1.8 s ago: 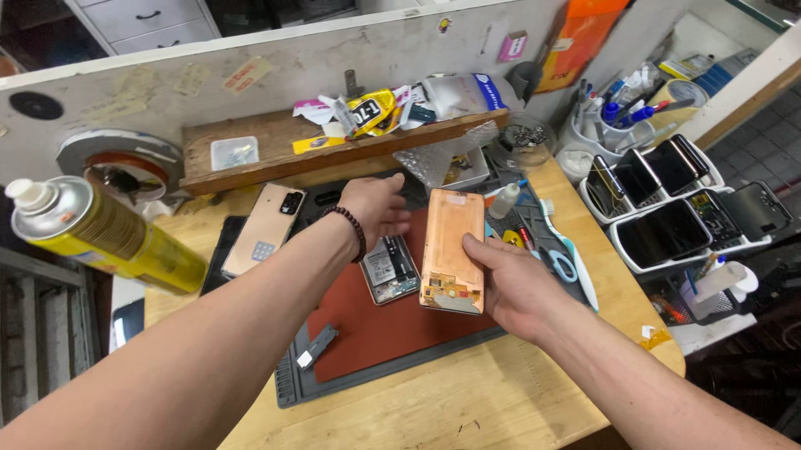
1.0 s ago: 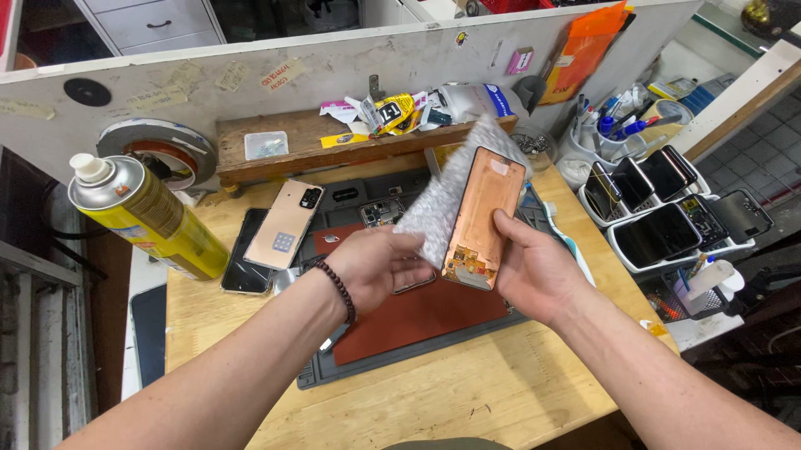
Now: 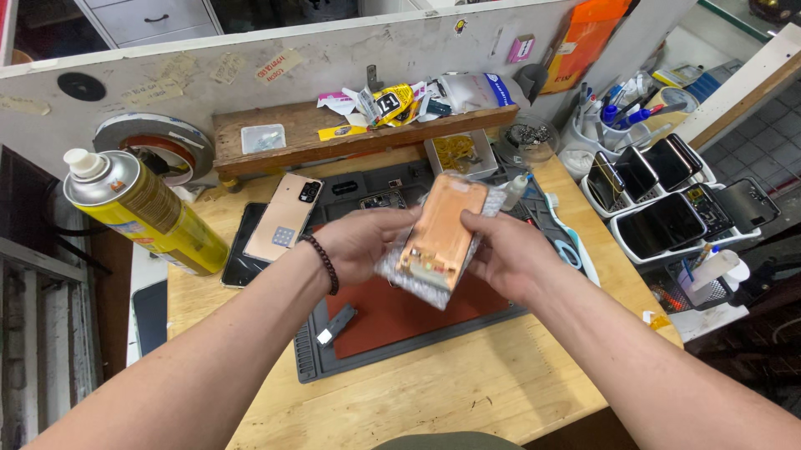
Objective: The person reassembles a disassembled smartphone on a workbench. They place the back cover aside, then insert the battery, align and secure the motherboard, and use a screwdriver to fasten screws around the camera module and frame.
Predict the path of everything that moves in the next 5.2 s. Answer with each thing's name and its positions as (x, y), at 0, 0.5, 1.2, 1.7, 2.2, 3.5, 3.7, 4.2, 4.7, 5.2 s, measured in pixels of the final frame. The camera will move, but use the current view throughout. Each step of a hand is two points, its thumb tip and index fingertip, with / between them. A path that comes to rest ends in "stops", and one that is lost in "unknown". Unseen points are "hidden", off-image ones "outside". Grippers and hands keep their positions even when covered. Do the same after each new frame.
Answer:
copper-backed phone display panel: (443, 230) (400, 207) (263, 130) (280, 122) (279, 124) stops
bubble wrap sleeve: (436, 243) (389, 218) (254, 132) (276, 131) stops
open smartphone body with exposed battery: (389, 222) (389, 222) (389, 222) (389, 222) (389, 222) (389, 222) (389, 222) (377, 244) stops
left hand: (413, 213)/(428, 220) (357, 214)/(368, 214) (202, 131)/(203, 135) (237, 131)/(204, 141) (264, 149)/(217, 136) (328, 207)/(325, 217) (376, 276)/(372, 266) (396, 240)/(389, 235) (395, 244)/(386, 244) (397, 243)/(387, 244)
right hand: (469, 215)/(461, 210) (438, 195)/(434, 198) (315, 130)/(326, 133) (330, 140)/(333, 115) (332, 145)/(331, 124) (413, 201)/(412, 195) (432, 263)/(429, 252) (422, 284)/(414, 263) (422, 287)/(420, 255) (420, 295)/(413, 265)

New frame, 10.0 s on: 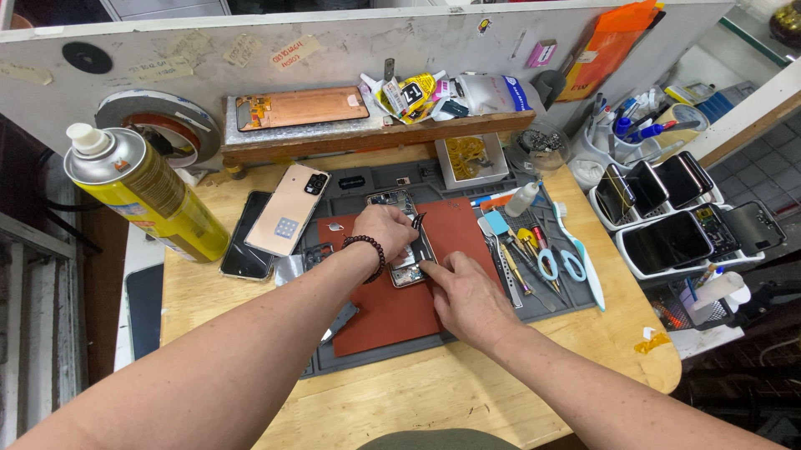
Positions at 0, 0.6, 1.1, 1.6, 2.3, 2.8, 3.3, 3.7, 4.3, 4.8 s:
left hand: (415, 234)/(413, 232) (415, 236)/(413, 234) (414, 234)/(412, 235) (415, 235)/(411, 236) (401, 259)/(393, 247) (393, 259)/(385, 254) (389, 246)/(389, 249) (388, 249)/(386, 253) (391, 248)/(389, 252) (396, 258)/(402, 255)
right hand: (438, 291)/(427, 266) (443, 291)/(427, 268) (444, 290)/(427, 267) (438, 283)/(426, 273) (444, 286)/(434, 264) (445, 289)/(433, 263) (446, 264)/(440, 240) (441, 276)/(434, 259) (440, 279)/(434, 261) (429, 282)/(429, 273)

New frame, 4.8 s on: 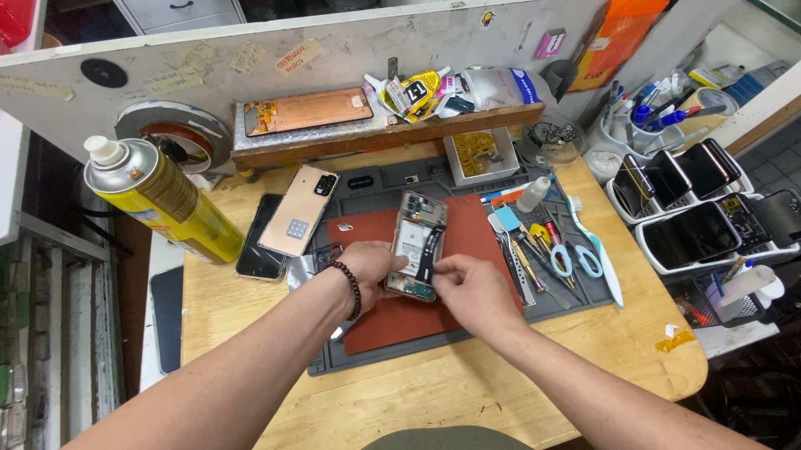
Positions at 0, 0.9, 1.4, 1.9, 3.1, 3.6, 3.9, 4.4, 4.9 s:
open smartphone body with exposed battery: (417, 246) (423, 255) (424, 254) (424, 254) (423, 255) (422, 264) (420, 264) (419, 259) (419, 255)
left hand: (407, 257)/(413, 253) (442, 305)/(439, 267) (438, 303)/(438, 269) (440, 301)/(439, 267) (433, 307)/(432, 267) (373, 314)/(367, 292) (393, 331)/(383, 291) (394, 324)/(381, 287) (392, 332)/(389, 291)
right hand: (439, 280)/(440, 271) (465, 283)/(468, 262) (461, 289)/(453, 262) (458, 290)/(451, 260) (454, 281)/(448, 254) (452, 285)/(449, 257) (452, 289)/(451, 257) (449, 285)/(445, 256) (448, 281)/(445, 251)

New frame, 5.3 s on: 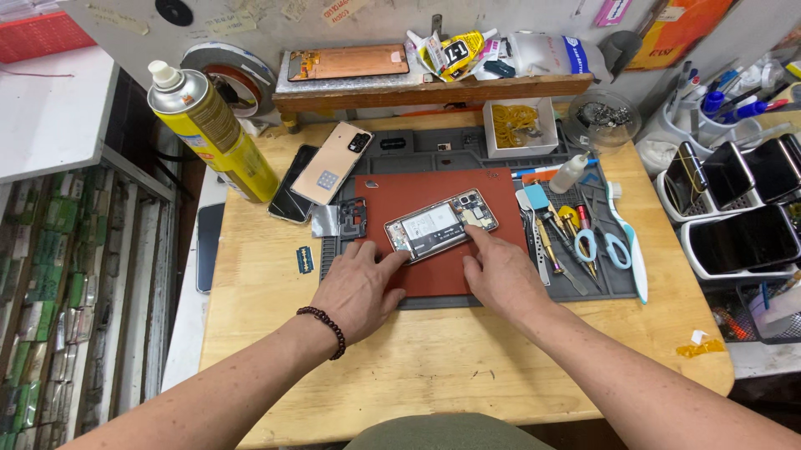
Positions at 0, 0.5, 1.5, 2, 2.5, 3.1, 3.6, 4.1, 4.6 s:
left hand: (401, 292)/(402, 251) (402, 299)/(408, 255) (454, 216)/(441, 204) (453, 214)/(441, 204) (450, 207)/(443, 204) (448, 207)/(440, 205) (457, 216)/(445, 209) (458, 215)/(443, 208) (450, 209)/(442, 206)
right hand: (468, 257)/(471, 228) (467, 261)/(472, 230) (468, 260)/(473, 228) (465, 239)/(462, 214) (462, 240)/(461, 216) (464, 239)/(468, 214) (467, 239)/(473, 221) (461, 238)/(465, 214) (456, 238)/(462, 216)

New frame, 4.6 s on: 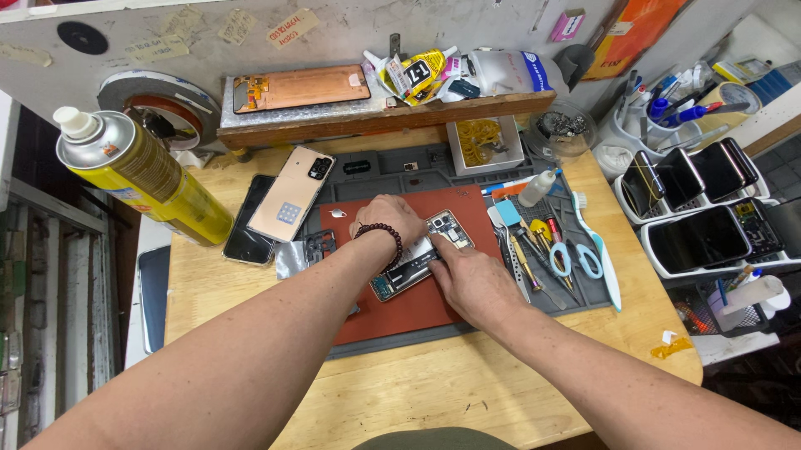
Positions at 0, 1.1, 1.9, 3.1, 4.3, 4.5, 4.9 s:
open smartphone body with exposed battery: (418, 255) (419, 256) (418, 255) (429, 258) (408, 238) stops
left hand: (423, 229)/(414, 226) (421, 226)/(411, 218) (421, 227)/(412, 221) (442, 276)/(404, 240) (399, 249)/(402, 246) stops
right hand: (433, 262)/(436, 238) (440, 283)/(442, 234) (438, 285)/(458, 239) (441, 251)/(423, 250) (433, 245)/(420, 244) stops

